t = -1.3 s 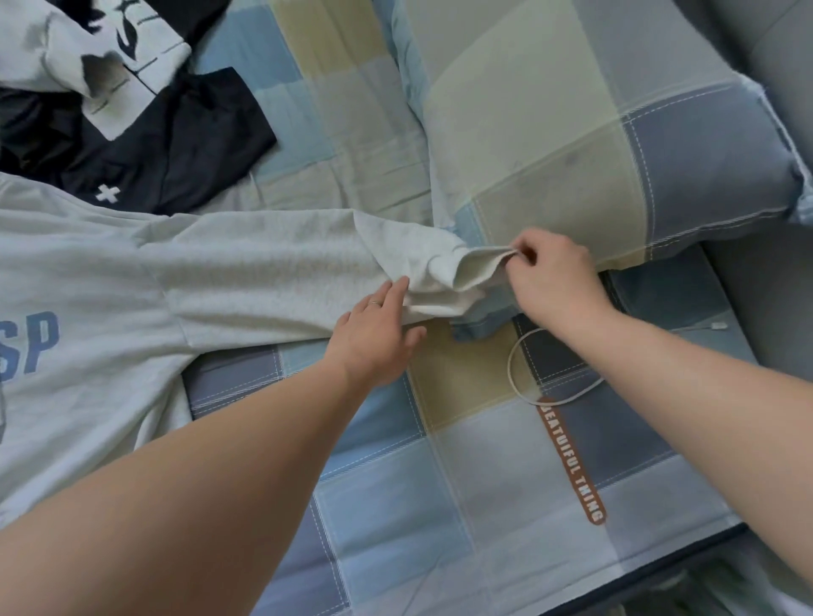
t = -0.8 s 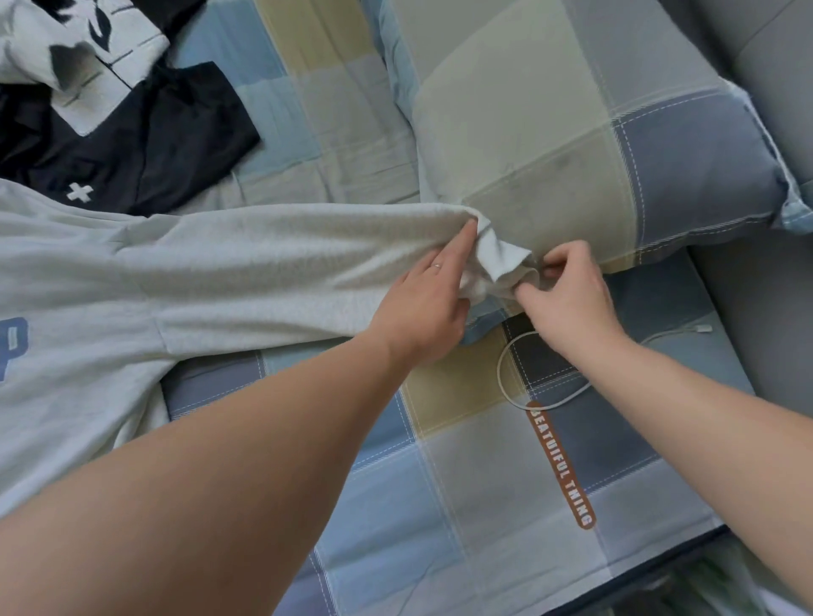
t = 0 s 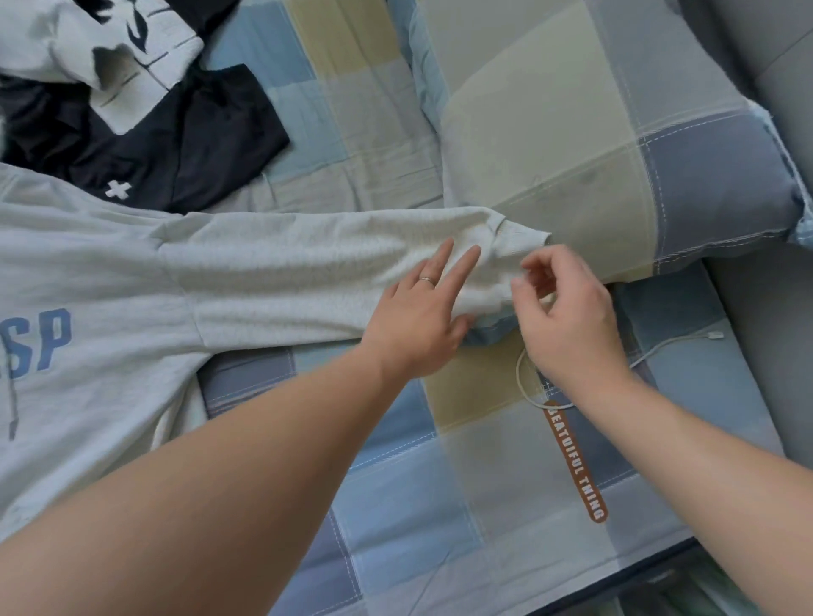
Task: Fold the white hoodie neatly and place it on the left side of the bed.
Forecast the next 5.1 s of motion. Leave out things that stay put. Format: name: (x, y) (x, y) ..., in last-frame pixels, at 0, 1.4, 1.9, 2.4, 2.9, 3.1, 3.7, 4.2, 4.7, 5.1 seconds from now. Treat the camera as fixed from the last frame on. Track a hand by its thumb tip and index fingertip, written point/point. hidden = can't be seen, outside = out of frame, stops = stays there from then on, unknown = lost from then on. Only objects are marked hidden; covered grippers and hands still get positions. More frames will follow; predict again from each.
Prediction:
white zip hoodie with blue lettering: (95, 318) (15, 425) (20, 418) (71, 421) (87, 402) (89, 403) (46, 428) (46, 428) (77, 340) (68, 272)
left hand: (468, 313)/(474, 246) outside outside outside outside outside outside outside outside outside
right hand: (518, 279)/(524, 272) outside/(225, 597) outside outside outside outside outside outside outside outside

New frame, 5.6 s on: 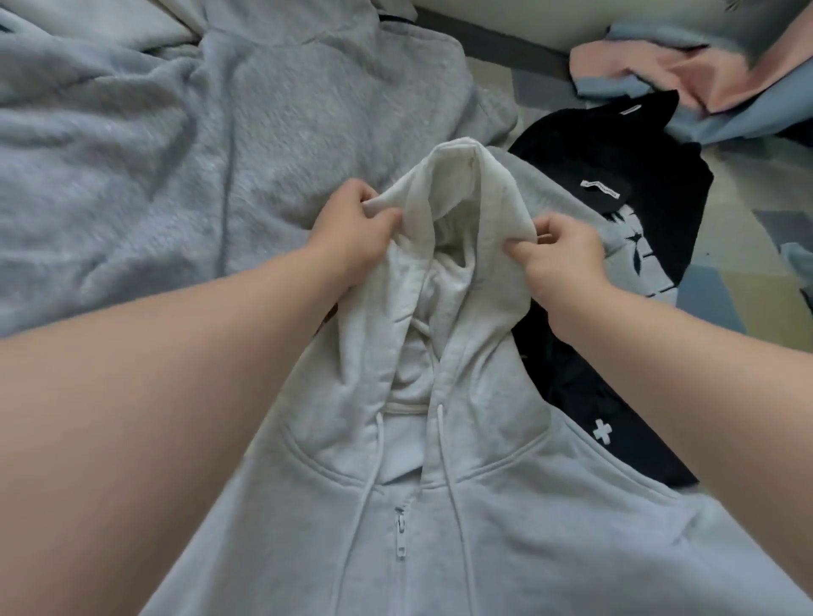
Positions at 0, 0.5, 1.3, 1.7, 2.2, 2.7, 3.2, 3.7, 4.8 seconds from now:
white zip hoodie with blue lettering: (406, 495) outside outside outside outside (351, 613) (323, 545) (323, 545) hidden
left hand: (398, 205)/(384, 209) outside (383, 543)/(381, 462) outside outside outside unknown
right hand: (504, 239)/(507, 238) (635, 569)/(601, 560) (430, 598)/(466, 476) outside outside outside unknown

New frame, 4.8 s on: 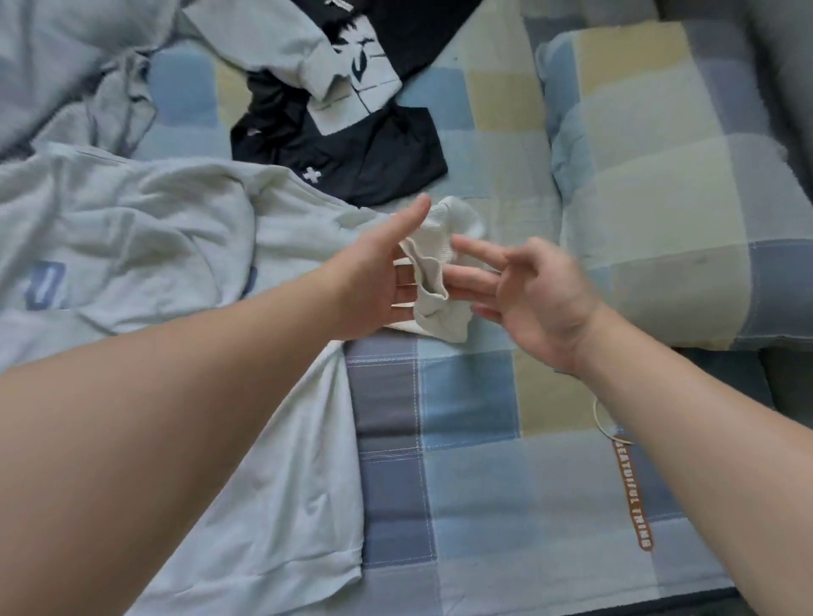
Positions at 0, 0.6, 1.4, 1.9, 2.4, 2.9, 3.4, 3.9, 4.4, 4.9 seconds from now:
white zip hoodie with blue lettering: (216, 292) outside outside outside outside (23, 317) (2, 351) outside outside outside
left hand: (433, 207)/(449, 255) outside outside outside outside outside outside outside outside/(53, 576) outside
right hand: (505, 251)/(449, 240) outside outside outside outside outside outside (46, 493)/(97, 427) (139, 603)/(175, 527) outside/(94, 603)

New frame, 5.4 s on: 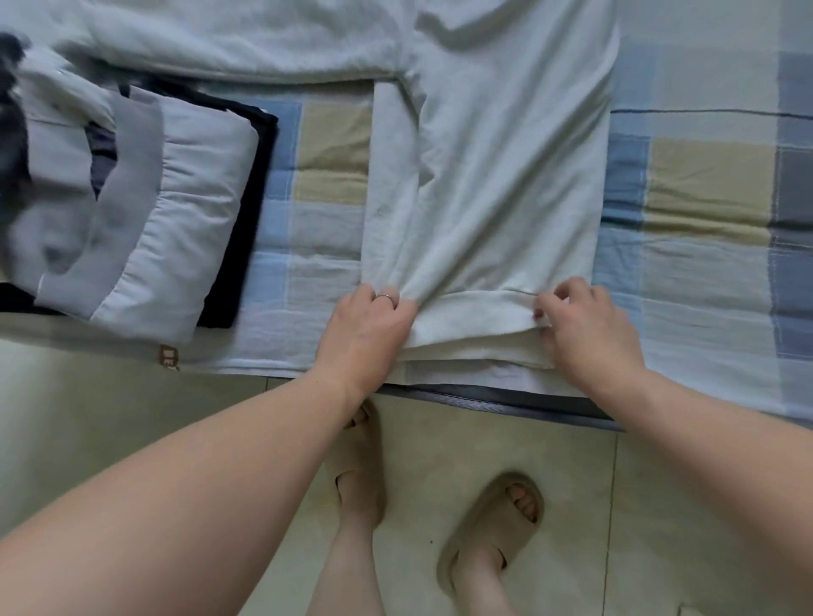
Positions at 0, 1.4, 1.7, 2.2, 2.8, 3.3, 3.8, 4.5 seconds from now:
white zip hoodie with blue lettering: (489, 114) (471, 101) (479, 92) (470, 80) (477, 159) (482, 105) (429, 20) outside
left hand: (353, 340)/(386, 325) (399, 162)/(378, 151) (400, 101)/(388, 112) (417, 197)/(424, 162) (455, 288)/(456, 243) (445, 351)/(439, 329) (245, 51)/(259, 59) (123, 18)/(57, 7)
right hand: (549, 327)/(543, 310) (484, 215)/(468, 171) (454, 215)/(447, 166) (432, 269)/(421, 234) (479, 369)/(467, 323) (497, 363)/(479, 329) (338, 104)/(329, 82) (193, 45)/(182, 17)

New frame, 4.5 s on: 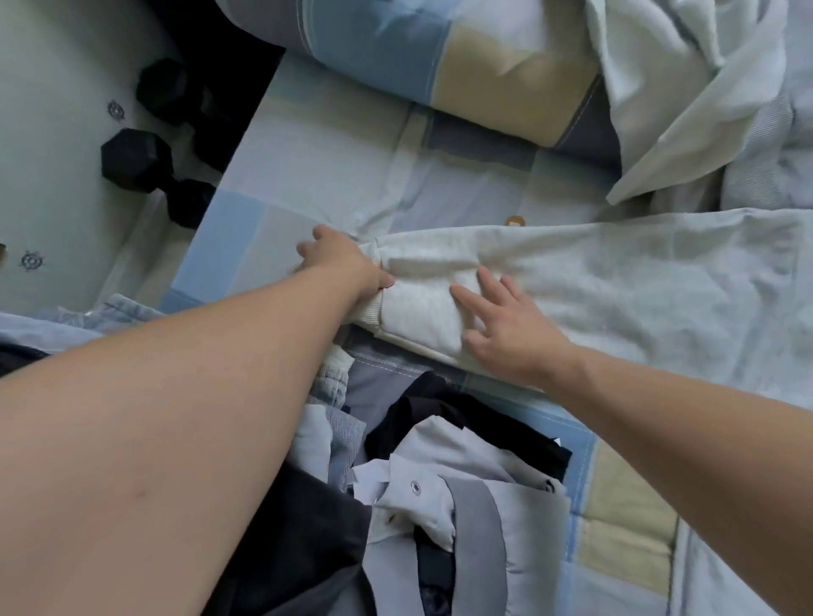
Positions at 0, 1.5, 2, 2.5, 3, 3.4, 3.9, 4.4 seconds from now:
white zip hoodie with blue lettering: (724, 318) outside outside outside outside outside outside outside
left hand: (393, 277)/(320, 245) outside outside outside (809, 388)/(800, 327) (810, 549)/(797, 476) outside outside
right hand: (473, 329)/(456, 282) outside outside outside outside outside outside outside

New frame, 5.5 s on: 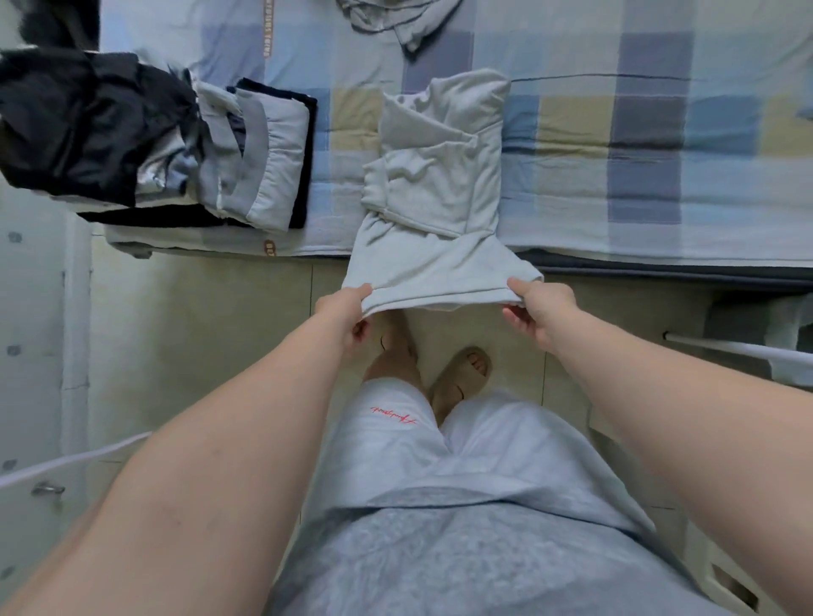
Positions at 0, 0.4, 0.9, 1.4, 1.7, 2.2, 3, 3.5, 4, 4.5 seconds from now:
white zip hoodie with blue lettering: (438, 203) (437, 115) (439, 143) (444, 150) (444, 147) (449, 91) (442, 103) (438, 108) (440, 116) (442, 114)
left hand: (374, 289)/(368, 296) (366, 121)/(377, 120) (423, 91)/(410, 99) (429, 133)/(409, 97) (416, 124)/(380, 127) (414, 42)/(392, 79) (399, 103)/(369, 101) (432, 99)/(425, 85) (431, 115)/(424, 94) (408, 106)/(369, 129)
right hand: (504, 279)/(509, 285) (514, 112)/(518, 127) (476, 105)/(478, 97) (464, 116)/(480, 85) (476, 115)/(492, 135) (492, 70)/(502, 86) (481, 89)/(511, 89) (453, 90)/(464, 70) (456, 99)/(465, 72) (474, 87)/(481, 115)

